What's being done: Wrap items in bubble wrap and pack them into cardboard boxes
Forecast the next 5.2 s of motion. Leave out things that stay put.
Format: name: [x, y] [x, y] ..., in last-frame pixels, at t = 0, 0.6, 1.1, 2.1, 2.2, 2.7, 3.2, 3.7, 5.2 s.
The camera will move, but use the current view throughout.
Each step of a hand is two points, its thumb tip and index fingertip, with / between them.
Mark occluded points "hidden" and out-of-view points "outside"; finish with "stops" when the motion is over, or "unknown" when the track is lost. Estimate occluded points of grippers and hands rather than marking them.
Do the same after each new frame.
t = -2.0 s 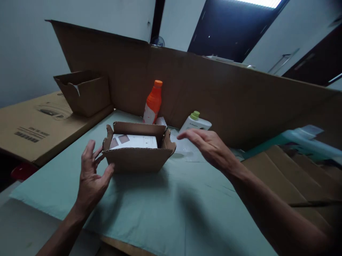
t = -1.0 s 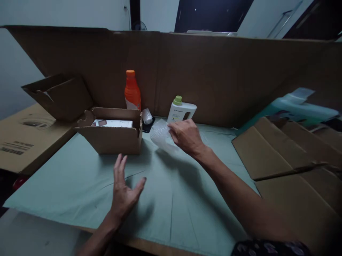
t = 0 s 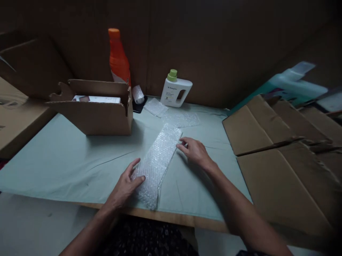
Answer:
bubble wrap strip: [158, 165] [158, 172] [159, 173] [162, 167] [162, 170] [160, 172] [158, 178] [151, 169] [124, 103]
long bubble wrap sheet: [163, 149] [165, 128] [175, 120] stops
left hand: [145, 175]/[140, 159] [147, 175]/[146, 175] [143, 187]/[146, 186] [151, 192]/[158, 190] [153, 191]/[158, 188] [153, 193]/[157, 182] [151, 188]/[155, 178] [143, 175]/[135, 160] [95, 107]/[101, 104]
right hand: [178, 144]/[178, 141] [180, 105]/[181, 106] [185, 157]/[181, 142] [167, 192]/[161, 188] [168, 190]/[164, 184] [169, 191]/[166, 184] [168, 188]/[165, 179] [160, 174]/[156, 167] [131, 108]/[128, 104]

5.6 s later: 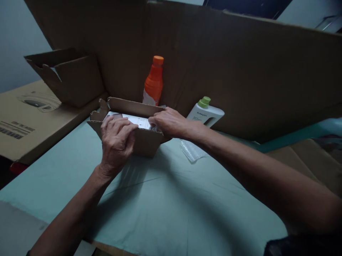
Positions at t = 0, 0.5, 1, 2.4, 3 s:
cardboard box with white carton inside: [136, 132] [132, 130] [169, 182] [289, 177] [293, 175]
long bubble wrap sheet: [192, 151] [192, 151] [192, 151] [192, 151] [203, 148]
left hand: [134, 130]/[141, 128] [99, 137]/[85, 121] [140, 187]/[136, 170] [248, 157]/[256, 145] [189, 158]/[195, 158]
right hand: [162, 130]/[155, 127] [162, 148]/[164, 132] [200, 207]/[203, 185] [265, 213]/[285, 203] [250, 210]/[243, 202]

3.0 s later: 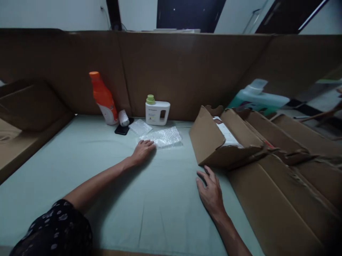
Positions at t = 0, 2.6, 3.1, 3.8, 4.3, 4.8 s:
cardboard box with red and white pouch inside: [27, 105] [66, 154] [82, 152] hidden [75, 151] [76, 143]
long bubble wrap sheet: [162, 137] [138, 131] [138, 131] [138, 131] [140, 133] [149, 101]
rectangular bubble wrap sheet: [151, 133] [151, 133] [155, 123] [141, 227] [134, 191] [134, 191]
left hand: [148, 149]/[155, 148] [78, 177]/[73, 173] [77, 179]/[74, 174] [133, 236]/[139, 213] [110, 192]/[111, 182] [106, 190]/[110, 186]
right hand: [197, 177]/[195, 173] [130, 166]/[126, 153] [171, 118]/[170, 119] [149, 218]/[147, 230] [145, 145]/[142, 142] [146, 111]/[144, 111]

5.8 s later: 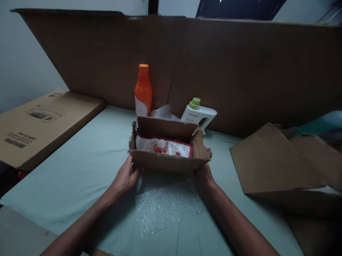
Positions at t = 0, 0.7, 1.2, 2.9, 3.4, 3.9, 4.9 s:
cardboard box with red and white pouch inside: [167, 148] [175, 139] [179, 135] [184, 138] [144, 151] [108, 162] [116, 155]
left hand: [142, 167]/[139, 158] [152, 154]/[150, 141] [153, 158]/[152, 141] [159, 153]/[156, 136] unknown
right hand: [198, 143]/[183, 139] [192, 160]/[190, 152] [192, 165]/[194, 153] [193, 163]/[198, 156] [178, 193]/[164, 189] [199, 181]/[190, 181] [247, 228]/[242, 209]

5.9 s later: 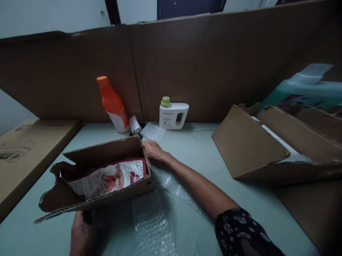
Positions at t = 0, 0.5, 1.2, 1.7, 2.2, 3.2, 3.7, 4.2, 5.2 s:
cardboard box with red and white pouch inside: [102, 178] [104, 175] [139, 158] [154, 141] [152, 143] stops
long bubble wrap sheet: [179, 191] [179, 191] [179, 191] [179, 191] [213, 213] [180, 220] [180, 220] [167, 184] hidden
rectangular bubble wrap sheet: [152, 226] [152, 226] [152, 226] [152, 226] [152, 226] outside [196, 239] [193, 233] outside
left hand: [98, 206]/[93, 205] [99, 206]/[94, 200] [126, 179]/[121, 167] [140, 159]/[134, 146] [122, 204]/[120, 184] [121, 247]/[121, 244] [164, 196]/[168, 189] [163, 195]/[168, 185] outside/[163, 255]
right hand: [141, 150]/[139, 149] [135, 143]/[137, 140] [171, 167]/[165, 158] [180, 153]/[174, 144] [207, 190]/[210, 187] outside/[163, 239] outside/[216, 235] outside outside

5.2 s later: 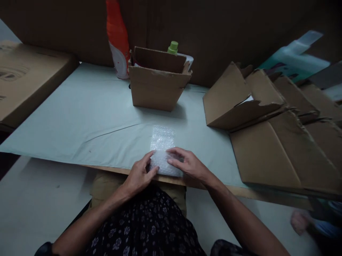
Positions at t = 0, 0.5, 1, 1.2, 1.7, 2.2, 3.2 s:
rectangular bubble wrap sheet: [163, 151] [162, 149] [162, 149] [163, 143] [158, 161] [162, 160] [162, 70]
left hand: [156, 169]/[155, 151] [156, 169]/[156, 149] [153, 152]/[155, 142] [148, 150]/[143, 139] [159, 163]/[159, 153] [161, 167]/[161, 166] [150, 84]/[154, 85]
right hand: [172, 160]/[171, 159] [165, 168]/[159, 163] [165, 164]/[162, 156] [166, 151]/[164, 146] [163, 161]/[164, 145] [171, 158]/[167, 147] [171, 69]/[171, 62]

